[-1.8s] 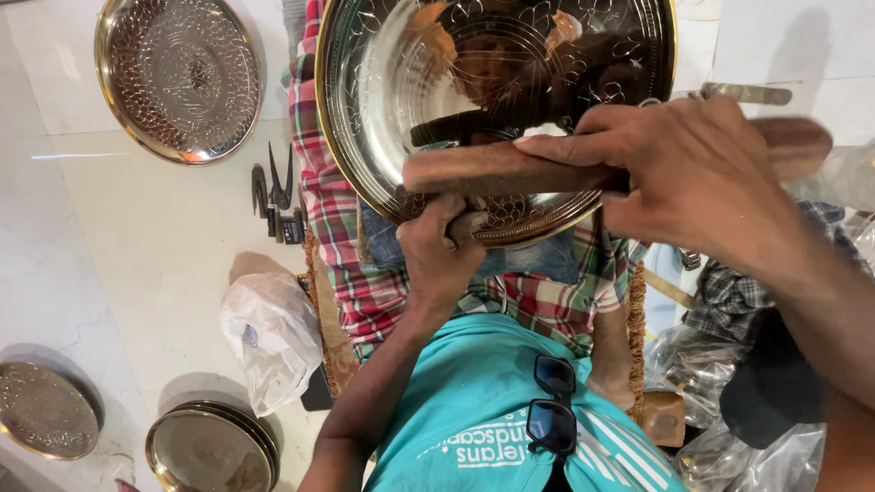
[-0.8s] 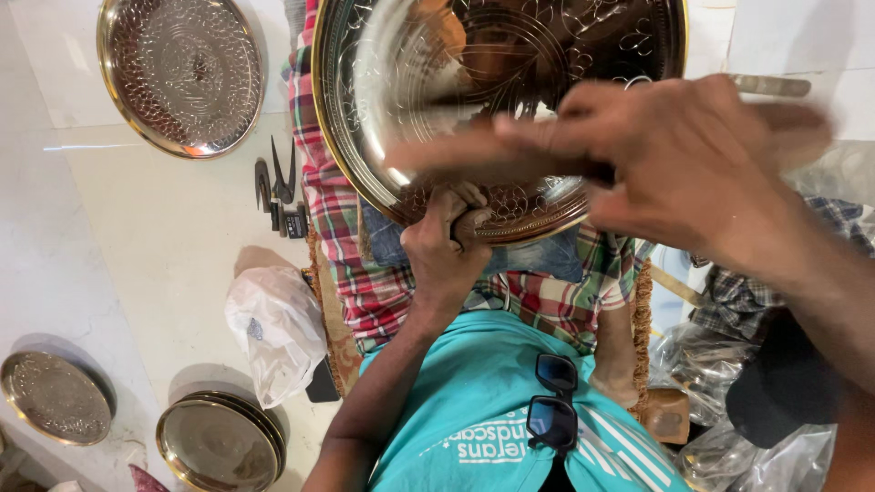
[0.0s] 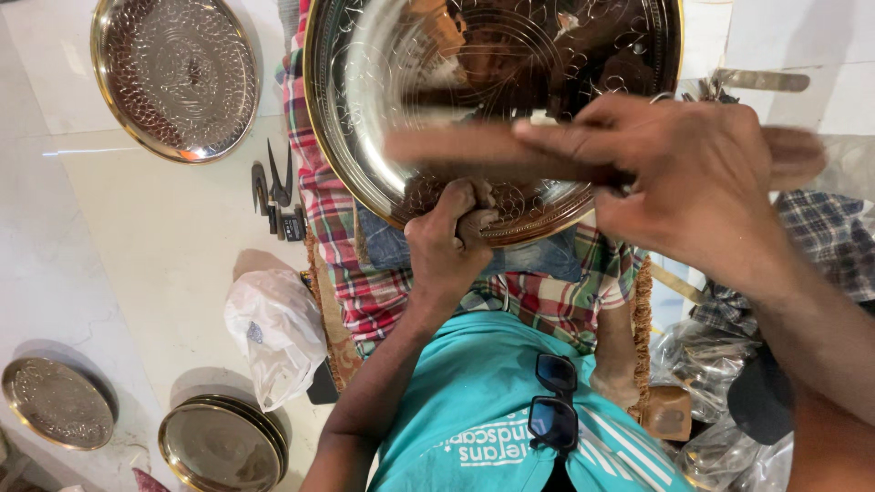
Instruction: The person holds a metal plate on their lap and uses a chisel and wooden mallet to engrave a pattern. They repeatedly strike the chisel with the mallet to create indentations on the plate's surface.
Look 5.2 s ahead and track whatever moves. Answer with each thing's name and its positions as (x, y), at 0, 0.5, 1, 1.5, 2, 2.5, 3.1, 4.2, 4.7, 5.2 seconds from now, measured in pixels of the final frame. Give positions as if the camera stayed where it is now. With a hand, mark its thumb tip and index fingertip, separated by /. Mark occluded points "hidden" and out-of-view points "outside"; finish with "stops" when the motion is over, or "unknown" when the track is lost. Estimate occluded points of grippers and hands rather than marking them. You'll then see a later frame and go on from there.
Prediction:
wooden mallet stick: (602, 153) (636, 237) (619, 281) (612, 150) (640, 139) (672, 234) (637, 299) (644, 204) (636, 204) (656, 155)
small metal chisel: (479, 195) (526, 206) (505, 169) (514, 183) (538, 171) (553, 188) (571, 214) (530, 191) (523, 168) (519, 172)
left hand: (479, 214)/(479, 193) (490, 219)/(528, 204) (504, 194)/(521, 164) (508, 197)/(517, 167) (513, 205)/(540, 174) (515, 205)/(560, 183) (531, 195)/(594, 202) (505, 212)/(542, 180) (502, 182)/(527, 159) (505, 183)/(530, 158)
right hand: (607, 189)/(538, 130) (618, 266)/(645, 195) (591, 297)/(643, 240) (625, 181)/(606, 114) (655, 189)/(624, 112) (674, 264)/(696, 207) (612, 307)/(652, 271) (658, 230)/(655, 160) (627, 232)/(644, 162) (669, 191)/(633, 104)

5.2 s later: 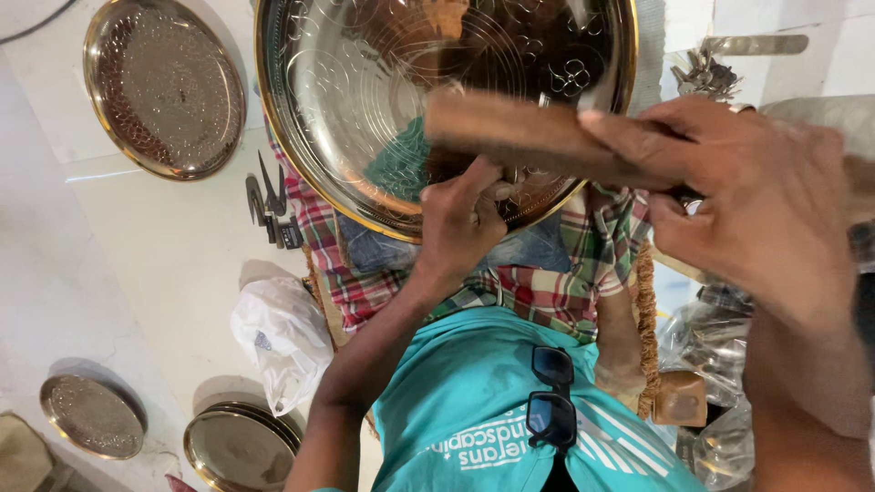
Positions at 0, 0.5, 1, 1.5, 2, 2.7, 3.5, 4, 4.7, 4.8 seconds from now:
wooden mallet stick: (636, 154) (669, 199) (633, 256) (631, 297) (652, 224) (638, 172) (601, 127) (675, 136) (651, 248) (633, 262)
small metal chisel: (500, 178) (531, 173) (544, 191) (553, 210) (535, 172) (501, 182) (480, 169) (510, 161) (559, 178) (559, 185)
left hand: (487, 189)/(509, 163) (493, 196)/(542, 166) (519, 194)/(557, 181) (525, 193)/(569, 205) (515, 182)/(546, 165) (486, 206)/(505, 166) (476, 179)/(486, 161) (489, 192)/(509, 146) (519, 163)/(573, 161) (510, 170)/(569, 167)
right hand: (654, 191)/(606, 103) (660, 242)/(662, 160) (604, 283)/(647, 228) (590, 293)/(646, 260) (649, 255)/(676, 190) (651, 206)/(627, 118) (618, 179)/(560, 91) (677, 187)/(676, 79) (620, 271)/(667, 207) (601, 287)/(648, 229)

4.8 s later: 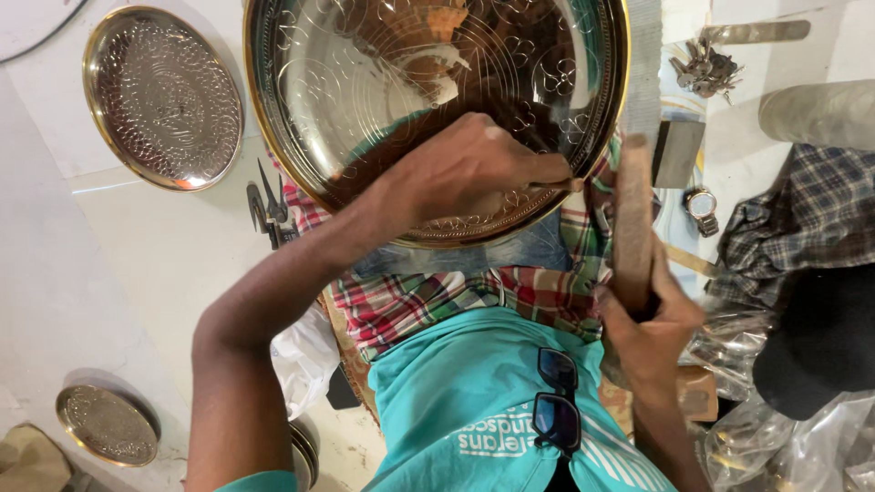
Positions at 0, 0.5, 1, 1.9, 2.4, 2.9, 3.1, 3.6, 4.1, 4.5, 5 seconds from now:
wooden mallet stick: (632, 260) (655, 271) (664, 184) (641, 170) (622, 149) (658, 233) (633, 270) (695, 211) (631, 157) (626, 164) (656, 178)
small metal chisel: (554, 184) (556, 192) (502, 172) (475, 170) (484, 172) (535, 169) (551, 180) (524, 167) (482, 177) (465, 177) (481, 182)
left hand: (504, 171)/(563, 166) (506, 177)/(566, 170) (485, 190)/(503, 148) (467, 181)/(478, 164) (473, 191)/(485, 166) (495, 178)/(534, 162) (495, 170)/(557, 165) (496, 175)/(527, 155) (481, 206)/(473, 160) (469, 200)/(460, 161) (484, 200)/(492, 164)
right hand: (600, 285)/(646, 225) (622, 284)/(659, 241) (671, 211)/(658, 139) (660, 218)/(615, 133) (664, 209)/(588, 113) (643, 255)/(670, 186) (619, 294)/(653, 237) (670, 243)/(688, 168) (659, 212)/(586, 131) (649, 214)/(582, 123) (693, 224)/(627, 146)

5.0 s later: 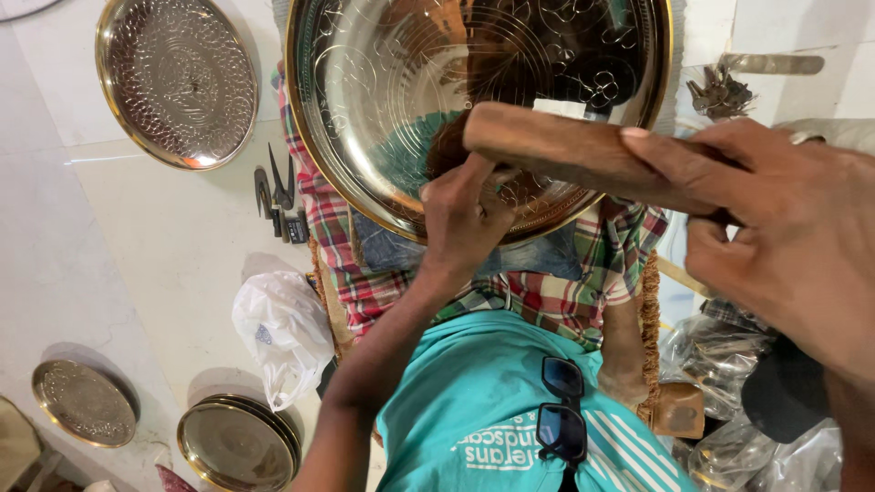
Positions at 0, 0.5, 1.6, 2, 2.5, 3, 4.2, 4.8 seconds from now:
large gold-rimmed metal plate: (479, 63) (479, 63) (479, 63) (472, 74) (475, 85) (461, 77) stops
wooden mallet stick: (670, 175) (646, 264) (645, 219) (726, 96) (776, 43) (647, 268) (648, 215) (635, 229)
small metal chisel: (492, 172) (552, 172) (434, 128) (363, 178) (345, 145) (592, 104) (595, 159) (580, 173)
left hand: (493, 191)/(505, 154) (501, 158)/(567, 156) (446, 140)/(455, 114) (382, 178)/(372, 184) (363, 141)/(340, 124) (571, 99)/(591, 106) (571, 138)/(587, 145) (550, 142)/(572, 160)
right hand: (702, 223)/(644, 141) (623, 279)/(665, 228) (599, 246)/(631, 201) (634, 130)/(672, 116) (655, 61)/(776, 14) (572, 245)/(618, 218) (597, 230)/(667, 207) (561, 236)/(636, 205)

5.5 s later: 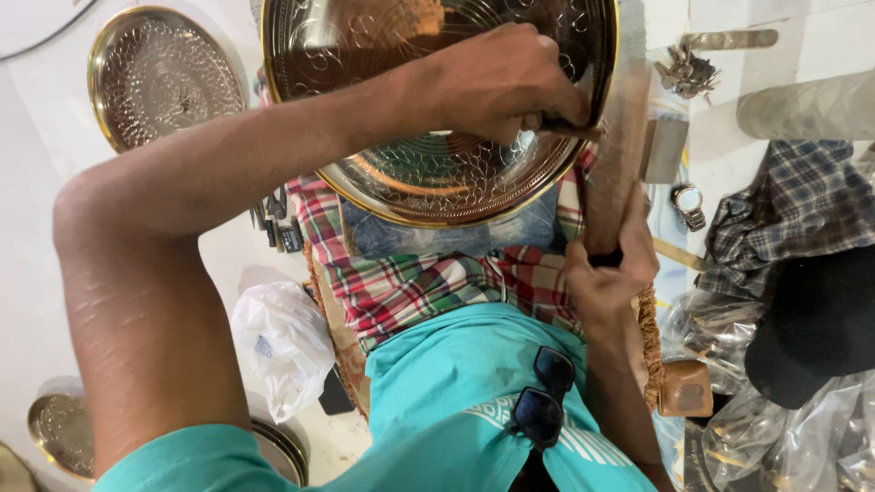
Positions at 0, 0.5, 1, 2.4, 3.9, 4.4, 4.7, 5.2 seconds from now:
wooden mallet stick: (611, 191) (700, 145) (673, 66) (640, 167) (644, 172) (625, 90) (612, 54) (611, 138)
small metal chisel: (569, 130) (542, 85) (515, 79) (565, 111) (541, 102) (508, 86) (490, 89) (527, 86)
left hand: (531, 120)/(574, 122) (491, 105)/(546, 70) (480, 116)/(514, 61) (506, 105)/(585, 98) (492, 105)/(555, 88) (479, 120)/(512, 74) (479, 118)/(491, 76) (482, 123)/(527, 71)
right hand: (580, 215)/(632, 174) (660, 199)/(690, 115) (673, 120)/outside (620, 212)/(671, 139) (611, 206)/(635, 145) (635, 143)/(638, 36) (636, 113)/outside (576, 181)/(616, 97)

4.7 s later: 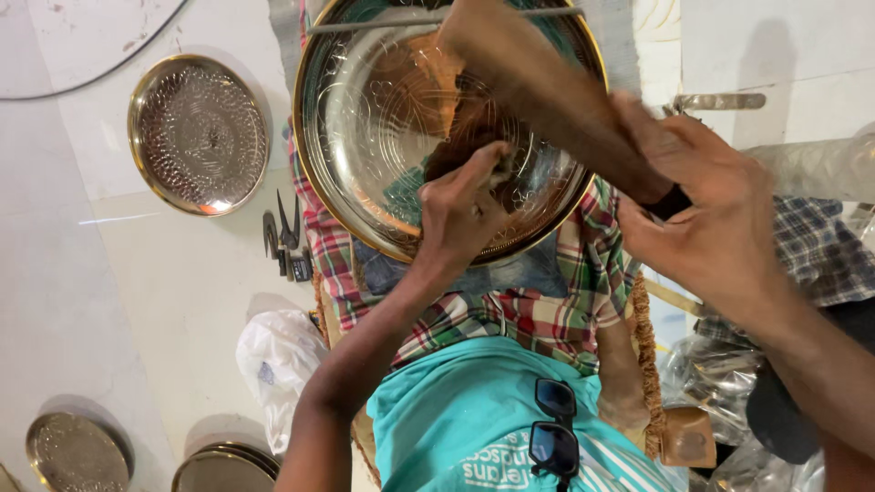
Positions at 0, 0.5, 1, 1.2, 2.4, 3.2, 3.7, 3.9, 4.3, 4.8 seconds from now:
wooden mallet stick: (608, 148) (610, 210) (623, 220) (615, 250) (644, 178) (615, 234) (647, 166) (643, 161) (628, 197) (604, 249)
small metal chisel: (500, 159) (534, 158) (543, 174) (553, 194) (523, 163) (517, 139) (526, 149) (536, 154) (545, 158) (545, 184)
left hand: (490, 182)/(502, 148) (492, 187)/(535, 147) (502, 172)/(555, 167) (506, 180)/(568, 185) (490, 181)/(527, 151) (519, 164)/(525, 137) (516, 161)/(549, 133) (520, 166)/(555, 136) (519, 167)/(576, 146) (525, 183)/(575, 183)
right hand: (631, 195)/(614, 104) (578, 246)/(614, 175) (631, 259)/(652, 218) (599, 258)/(645, 212) (628, 221)/(649, 146) (570, 259)/(623, 185) (627, 211)/(675, 122) (645, 206)/(679, 116) (620, 237)/(664, 168) (590, 264)/(643, 202)

